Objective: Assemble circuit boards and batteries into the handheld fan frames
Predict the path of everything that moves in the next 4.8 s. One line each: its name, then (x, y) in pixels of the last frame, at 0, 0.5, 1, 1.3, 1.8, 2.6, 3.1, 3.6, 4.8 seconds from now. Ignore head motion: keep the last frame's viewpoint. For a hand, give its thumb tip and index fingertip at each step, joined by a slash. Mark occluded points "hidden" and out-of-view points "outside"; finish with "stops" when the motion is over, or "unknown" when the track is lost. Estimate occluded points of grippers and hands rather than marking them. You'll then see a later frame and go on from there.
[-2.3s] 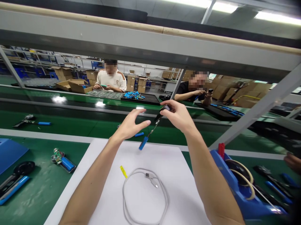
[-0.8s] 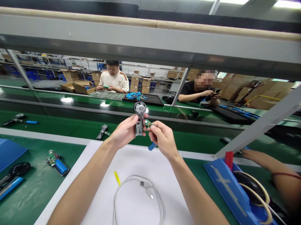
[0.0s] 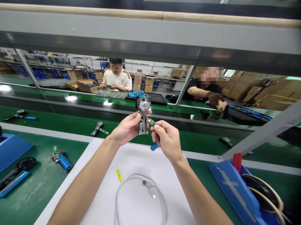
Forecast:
small fan frame with circuit board and blue battery: (143, 116) (144, 117) (145, 117) (144, 118) (144, 117) (146, 118) (153, 125) (160, 133) (140, 121)
left hand: (143, 114)/(151, 112) (144, 114)/(152, 112) (144, 114)/(152, 113) (145, 115)/(152, 114) (145, 115)/(152, 113) (152, 121)/(150, 115) (142, 113)/(145, 115) (139, 114)/(142, 114) (141, 116)/(144, 119)
right hand: (155, 124)/(153, 131) (155, 125)/(152, 131) (154, 125)/(152, 131) (154, 126)/(152, 133) (154, 125)/(151, 133) (145, 132)/(145, 120) unknown

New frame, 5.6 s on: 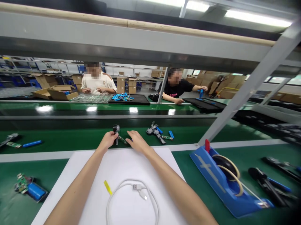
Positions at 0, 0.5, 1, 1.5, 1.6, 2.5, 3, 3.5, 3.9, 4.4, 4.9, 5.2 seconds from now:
small fan frame with circuit board and blue battery: (117, 134) (109, 137) (101, 138) (104, 140) stops
small fan frame with circuit board and blue battery: (154, 129) (154, 129) (136, 131) (131, 128) (132, 126) (108, 127) (100, 118) (107, 119) (113, 122) (113, 119) (106, 129) (104, 129)
left hand: (122, 132)/(119, 136) (107, 137)/(106, 138) (98, 133)/(96, 133) (105, 126)/(106, 125) (108, 126)/(109, 125) (129, 124)/(127, 119) (116, 114)/(116, 114) (121, 116)/(123, 116) (123, 116)/(124, 121) (124, 121)/(127, 116) (108, 134)/(113, 123) (107, 135)/(112, 123)
right hand: (127, 138)/(126, 132) (145, 133)/(143, 127) (141, 133)/(138, 129) (138, 127)/(137, 123) (141, 122)/(141, 119) (130, 115)/(128, 110) (120, 128)/(118, 134) (130, 123)/(129, 130) (137, 119)/(135, 127) (137, 120)/(136, 129) (124, 146)/(119, 150) (125, 145)/(121, 150)

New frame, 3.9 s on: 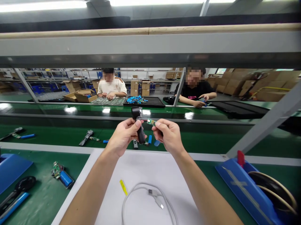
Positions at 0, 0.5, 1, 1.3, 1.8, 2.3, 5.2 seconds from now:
small fan frame with circuit board and blue battery: (140, 124) (140, 122) (129, 130) (128, 130) (126, 136) (124, 136) (158, 116)
left hand: (142, 119)/(142, 123) (143, 124)/(145, 119) (128, 136)/(133, 125) (127, 137)/(132, 125) (127, 140)/(131, 133) (125, 142)/(131, 131) (143, 124)/(146, 124)
right hand: (155, 122)/(153, 130) (155, 123)/(154, 132) (143, 148)/(139, 152) (144, 148)/(140, 152) (145, 154)/(139, 156) (145, 150)/(141, 154) (153, 124)/(156, 122)

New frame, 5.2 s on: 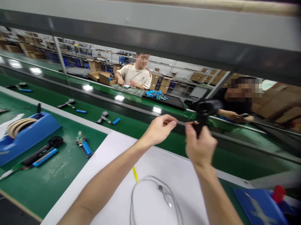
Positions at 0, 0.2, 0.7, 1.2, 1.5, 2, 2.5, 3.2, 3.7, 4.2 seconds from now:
small fan frame with circuit board and blue battery: (202, 119) (184, 122) (171, 125) (166, 131) (162, 132) (159, 133) (157, 133) (153, 132) (160, 142) (160, 142)
left hand: (177, 122)/(179, 123) (183, 127)/(182, 129) (172, 122)/(168, 127) (167, 129)/(164, 130) (163, 131)/(160, 132) (161, 133)/(158, 133) (156, 131)/(155, 133) (147, 127)/(147, 125) unknown
right hand: (189, 125)/(189, 124) (173, 128)/(173, 126) (172, 127)/(167, 133) (172, 133)/(167, 134) (171, 134)/(164, 133) (169, 136)/(162, 135) (163, 137)/(161, 133) (171, 138)/(167, 136) (170, 136)/(168, 133) (171, 136)/(169, 133)

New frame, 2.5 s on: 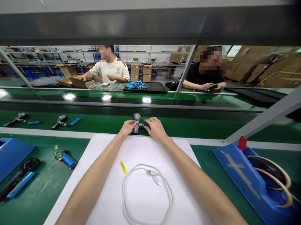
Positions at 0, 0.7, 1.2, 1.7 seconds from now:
small fan frame with circuit board and blue battery: (137, 124) (132, 124) (140, 131) (140, 131)
left hand: (138, 122)/(138, 123) (128, 120)/(128, 119) unknown
right hand: (146, 125)/(144, 122) (153, 123)/(149, 123) (153, 122)/(151, 120) (153, 122)/(151, 119)

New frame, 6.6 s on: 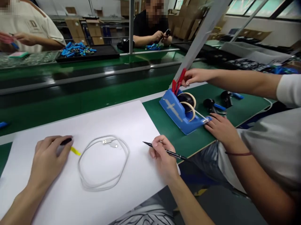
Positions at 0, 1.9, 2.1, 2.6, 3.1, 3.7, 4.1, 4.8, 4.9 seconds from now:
black fan frame with blue battery: hidden hidden hidden outside (91, 148) (98, 149) (103, 150) stops
black marker pen: (166, 151) (153, 173) (152, 172) (138, 171) (124, 170) (118, 164) (116, 162) stops
right hand: (153, 141)/(155, 145) (142, 164)/(137, 156) (142, 162)/(137, 157) unknown

